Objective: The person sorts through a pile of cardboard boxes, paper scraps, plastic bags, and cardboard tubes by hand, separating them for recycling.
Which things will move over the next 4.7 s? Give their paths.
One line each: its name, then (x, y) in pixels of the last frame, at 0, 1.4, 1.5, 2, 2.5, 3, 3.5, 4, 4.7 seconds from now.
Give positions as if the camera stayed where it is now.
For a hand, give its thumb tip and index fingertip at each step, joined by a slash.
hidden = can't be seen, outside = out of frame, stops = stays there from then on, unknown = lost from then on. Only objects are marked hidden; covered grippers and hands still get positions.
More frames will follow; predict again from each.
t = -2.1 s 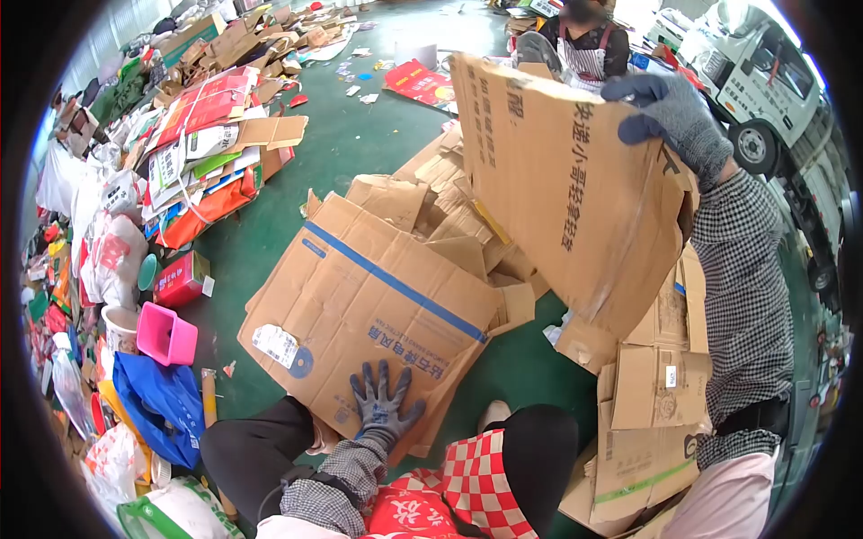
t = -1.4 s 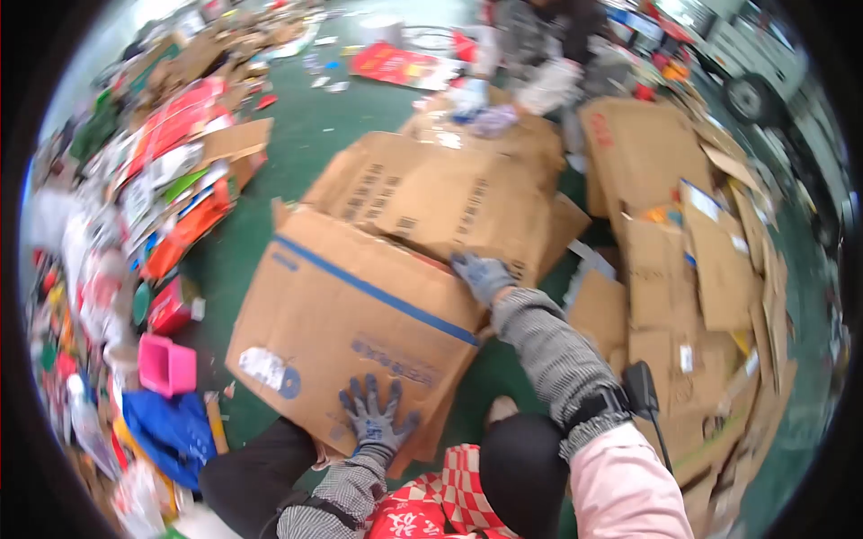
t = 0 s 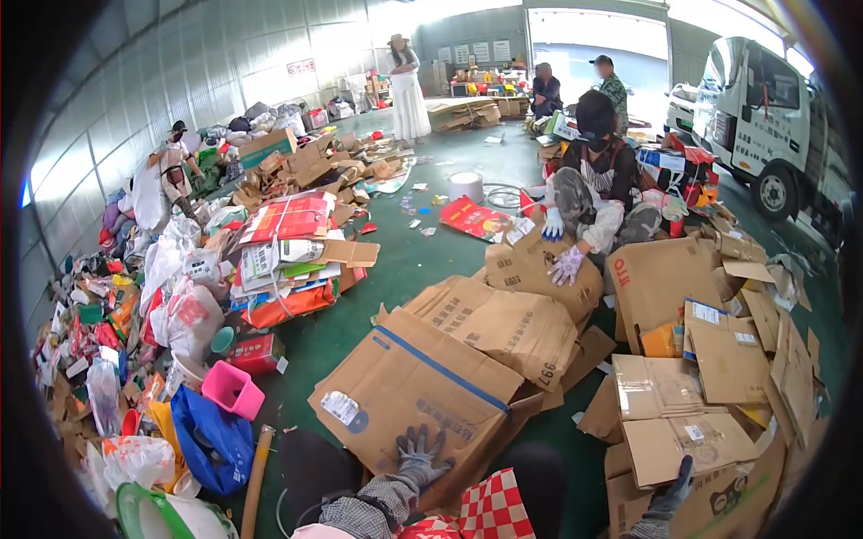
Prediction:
taped flattened box with two white labels: (674, 415) (632, 459) (633, 459) (647, 446) (588, 293) (500, 315) (515, 330) stops
flattened box with green stripe and cat logo: (721, 499) (721, 499) (721, 499) (721, 499) (721, 499) (721, 499) (721, 499) (699, 489) (707, 492)
left hand: (452, 462)/(442, 432) (428, 512)/(423, 477) (427, 512)/(422, 477) (437, 489)/(419, 469) (445, 484)/(422, 459) (446, 484)/(423, 459) (426, 475)/(415, 456) (431, 477)/(415, 458) (423, 471)/(413, 460)
right hand: (691, 461)/(686, 455) (631, 508)/(621, 496) (632, 508)/(623, 497) (654, 486)/(656, 473) (615, 348)/(615, 339) (536, 360)/(548, 357) (607, 506)/(614, 508) outside outside

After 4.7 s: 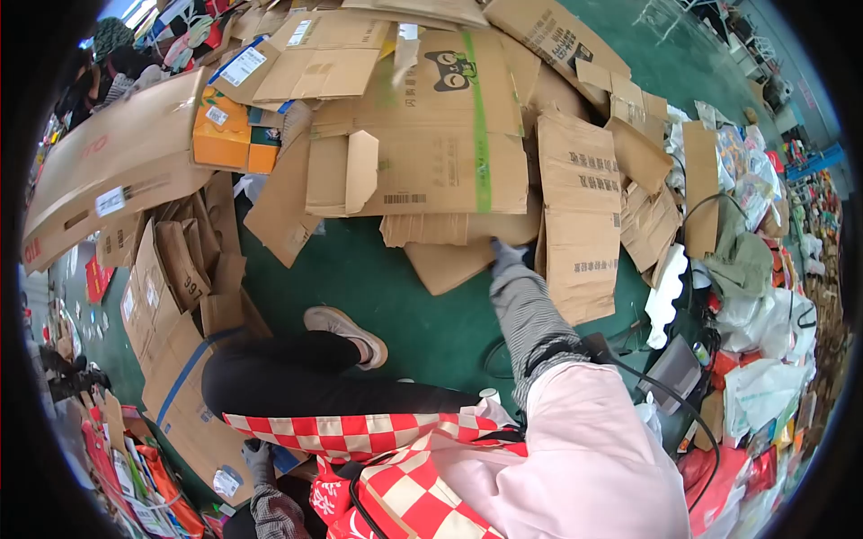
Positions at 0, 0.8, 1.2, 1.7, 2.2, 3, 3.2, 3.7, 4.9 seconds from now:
large plain brown box: (456, 256) (382, 264) (403, 283) (168, 446) (105, 437) (219, 450) (216, 445) (207, 433) (207, 433)
long creased flattened box with black text: (580, 216) (580, 216) (580, 216) (580, 216) (580, 216) (580, 216) (580, 216) (580, 216) (575, 234)
left hand: (267, 436)/(259, 441) (255, 434)/(251, 429) (259, 423)/(255, 416) (252, 431)/(255, 436) (177, 527)/(169, 489) (254, 501)/(256, 490) (261, 500)/(259, 485) (208, 428)/(184, 430) (206, 430)/(185, 434)
right hand: (481, 257)/(497, 240) (417, 270)/(423, 262) (370, 271)/(375, 258) (176, 485)/(150, 406) unknown

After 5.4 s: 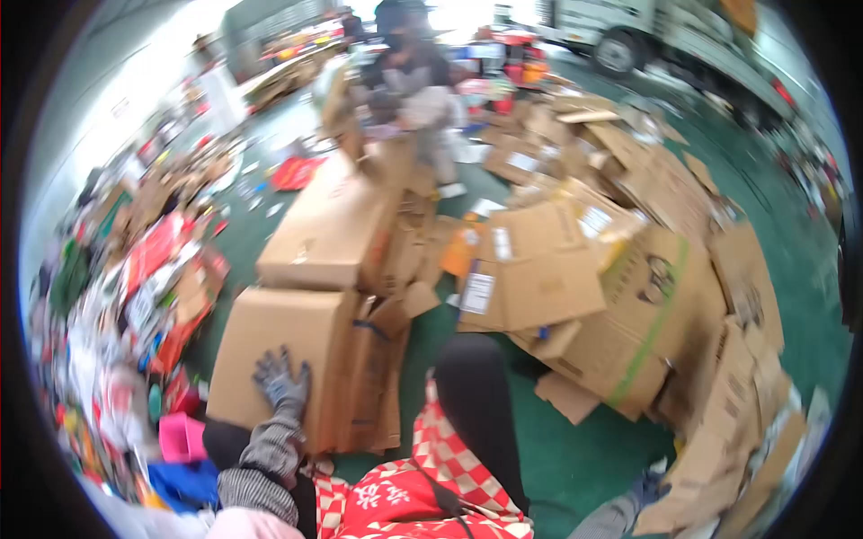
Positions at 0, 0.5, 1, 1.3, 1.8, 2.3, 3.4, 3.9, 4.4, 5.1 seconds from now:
long creased flattened box with black text: (715, 431) (449, 119) (328, 252) (347, 243) stops
flattened boxes with labels and blue tape: (537, 267) (537, 267) (537, 267) (537, 267) (537, 263) (507, 281) (528, 289) (563, 273) (518, 210) (281, 351)
right hand: (672, 481)/(664, 474) (540, 281)/(520, 300) (362, 282)/(361, 296) (457, 318)/(454, 322) (581, 283)/(586, 284) (525, 332)/(520, 335) (554, 324)/(561, 320) (572, 322)/(565, 323) (579, 251)/(592, 232) (338, 332)/(342, 327)

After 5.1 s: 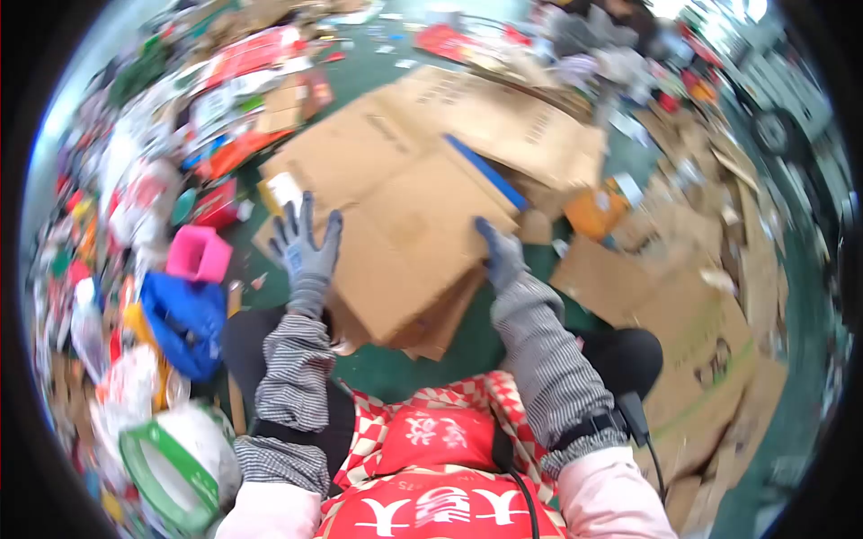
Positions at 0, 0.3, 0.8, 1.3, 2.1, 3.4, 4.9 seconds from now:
flattened box with green stripe and cat logo: (694, 371) (694, 371) (674, 365) (716, 357) (563, 63) (570, 155) (570, 155)
long torn cardboard strip: (600, 280) (600, 280) (600, 280) (600, 280) hidden (623, 297) (428, 166)
left hand: (330, 221)/(298, 201) (353, 233)/(332, 210) (344, 230)/(329, 209) (322, 237)/(286, 243) (329, 238)/(287, 246) (351, 257)/(318, 253) (272, 344)/(234, 337)
right hand: (482, 223)/(482, 218) (700, 286)/(698, 270) (632, 439)/(625, 436) (724, 427)/(727, 419) (542, 94)/(543, 55) (654, 338)/(646, 341) (486, 231)/(480, 234)

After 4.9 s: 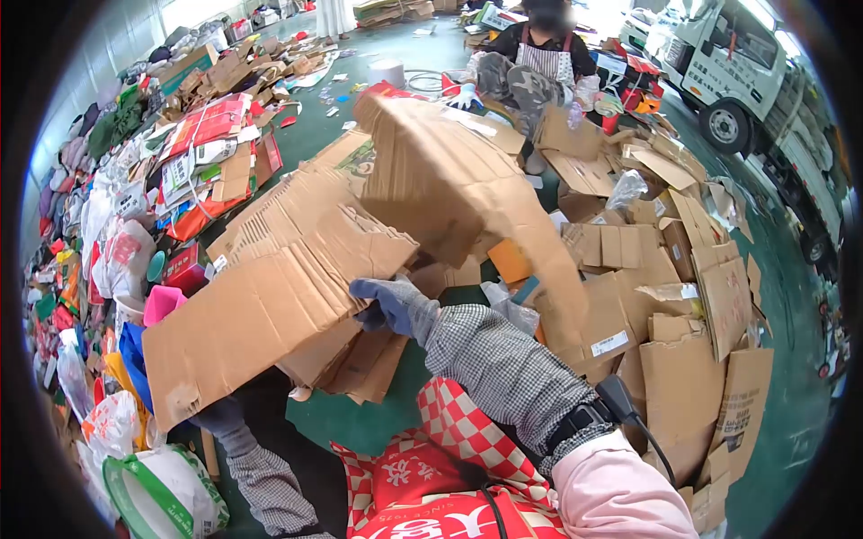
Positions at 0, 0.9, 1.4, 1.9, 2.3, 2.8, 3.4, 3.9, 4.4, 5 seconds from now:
long torn cardboard strip: (337, 229) (361, 210) (357, 174) (322, 196) (349, 214) (356, 219) stops
wide plain cardboard sheet with ragged edge: (678, 398) (678, 398) (678, 398) (678, 398) (678, 398) (678, 398) (697, 373) (662, 383) (630, 360) (278, 230)
left hand: (215, 381)/(186, 373) (179, 431)/(183, 409) (199, 359)/(197, 340) (220, 278)/(232, 262) (269, 310)/(271, 300) (321, 300)/(299, 269) (320, 296)/(301, 269) (635, 383)/(626, 360) (585, 402)/(582, 369) (326, 367)/(320, 352)
right hand: (359, 283)/(362, 285) (534, 270)/(530, 269) (527, 176)/(516, 179) (395, 232)/(397, 241) (352, 281)/(357, 292) (601, 326)/(593, 314) (676, 407)/(668, 401) (607, 454)/(604, 442) (645, 456)/(632, 434) (388, 185)/(402, 166)

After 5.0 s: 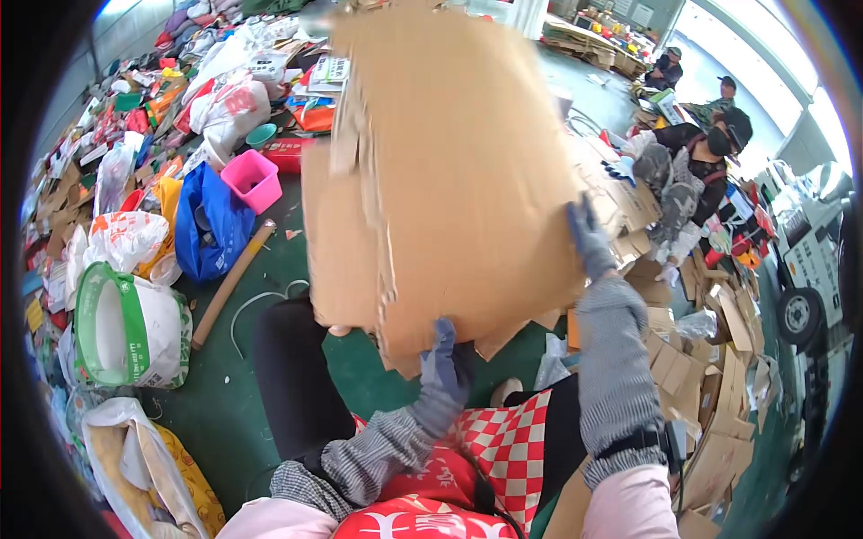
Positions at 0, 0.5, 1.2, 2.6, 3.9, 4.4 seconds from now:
wide plain cardboard sheet with ragged edge: (445, 182) (448, 219) (433, 221) stops
flattened brown box with a white barcode label: hidden hidden (613, 416) (553, 182) (569, 207) (569, 207)
orange and green printed carton: (573, 327) (573, 327) (573, 327) hidden (634, 398) (709, 374)
left hand: (444, 332)/(437, 314) (467, 259)/(459, 220) (437, 246)/(442, 219) (466, 263)/(451, 230) (453, 257)/(448, 228) (488, 258)/(472, 217)
right hand: (570, 211)/(579, 201) (537, 228)/(550, 220) (609, 440)/(601, 451) (538, 217)/(563, 218) (642, 428)/(642, 426) (674, 455)/(684, 438)

